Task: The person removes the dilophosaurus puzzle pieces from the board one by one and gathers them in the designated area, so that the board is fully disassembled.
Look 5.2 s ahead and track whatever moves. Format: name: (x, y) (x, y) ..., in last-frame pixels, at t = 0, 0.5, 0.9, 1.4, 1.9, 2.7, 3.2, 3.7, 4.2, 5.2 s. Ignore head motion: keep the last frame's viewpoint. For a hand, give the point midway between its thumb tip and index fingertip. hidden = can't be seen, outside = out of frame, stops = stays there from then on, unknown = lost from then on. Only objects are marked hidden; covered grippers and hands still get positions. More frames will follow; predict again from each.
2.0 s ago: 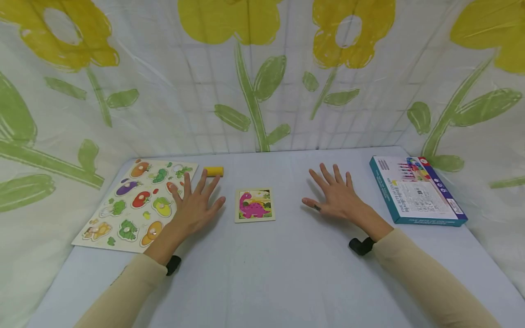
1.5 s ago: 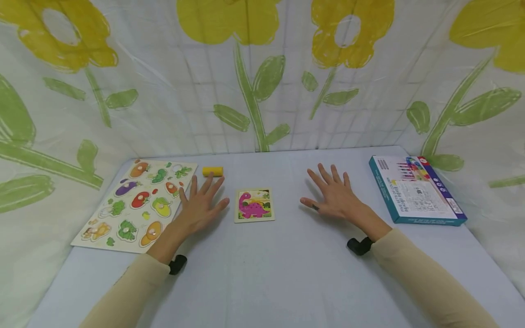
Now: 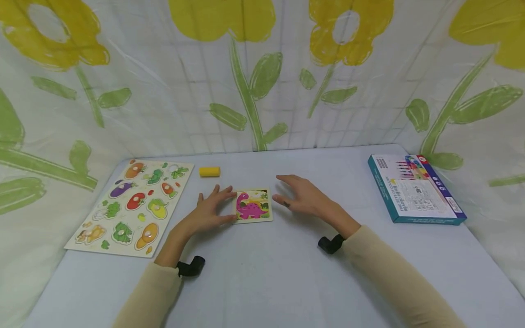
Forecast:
right hand: (271, 188) (268, 189) (261, 192) (250, 195) (242, 196) stops

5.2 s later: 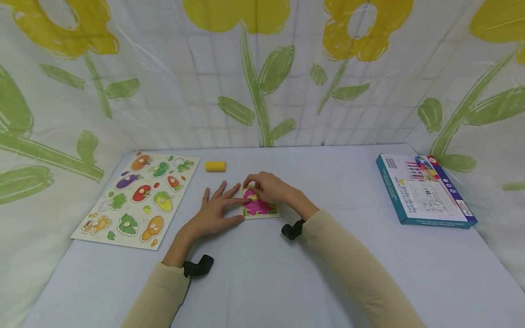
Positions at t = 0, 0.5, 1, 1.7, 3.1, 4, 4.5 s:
puzzle piece with pink dinosaur head: (249, 192) (249, 192) (249, 191) (252, 191) (288, 191) stops
right hand: (246, 189) (244, 189) (245, 188) (248, 185) (286, 185) stops

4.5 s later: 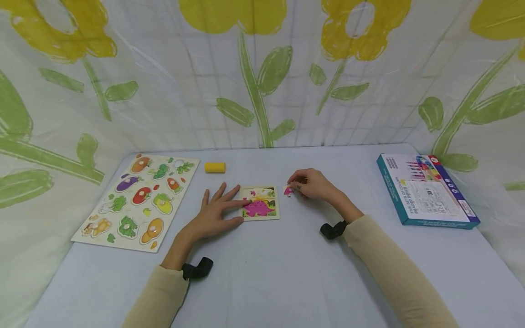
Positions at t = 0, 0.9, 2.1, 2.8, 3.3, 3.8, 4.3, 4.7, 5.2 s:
right hand: (286, 185) (256, 194) (253, 196) (251, 193) (253, 189) stops

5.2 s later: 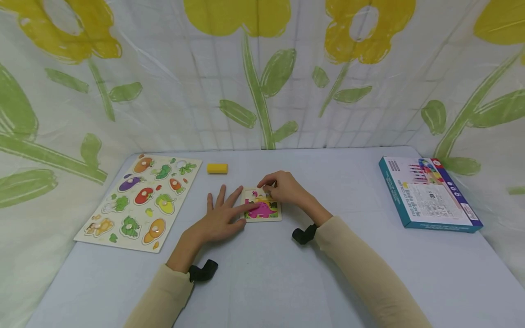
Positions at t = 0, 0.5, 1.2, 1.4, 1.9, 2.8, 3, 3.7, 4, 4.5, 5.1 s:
cream puzzle piece with pink spot: (261, 192) (265, 189) (292, 192) (298, 191) (303, 191) (303, 191) (303, 191) hidden hidden hidden hidden
right hand: (258, 188) (264, 184) (290, 187) (295, 187) (302, 187) (302, 187) (303, 187) (281, 190) (268, 196) (265, 200) (265, 200)

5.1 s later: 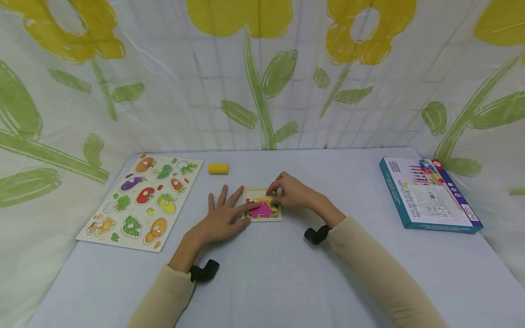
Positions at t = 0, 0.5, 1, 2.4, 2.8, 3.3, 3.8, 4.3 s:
puzzle piece with dark green foliage: (273, 194) (273, 193) (273, 193) (301, 192) (316, 192) stops
right hand: (266, 201) (267, 200) (268, 193) (300, 186) (316, 186) (317, 188) (317, 188) (310, 187)

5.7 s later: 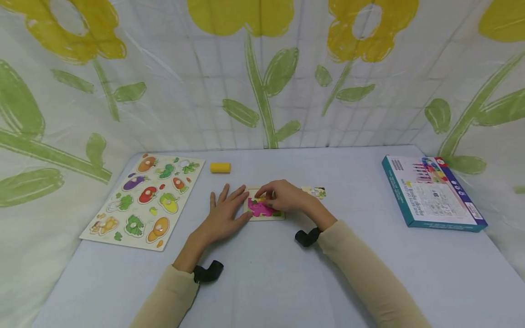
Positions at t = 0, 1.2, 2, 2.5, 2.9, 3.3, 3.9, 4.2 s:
puzzle piece with magenta dinosaur neck: (253, 203) (253, 203) (255, 203) (259, 200) (272, 199) (289, 200) (294, 201) (294, 201)
right hand: (257, 202) (255, 201) (253, 199) (256, 197) (273, 196) (288, 198) (294, 199) (294, 199)

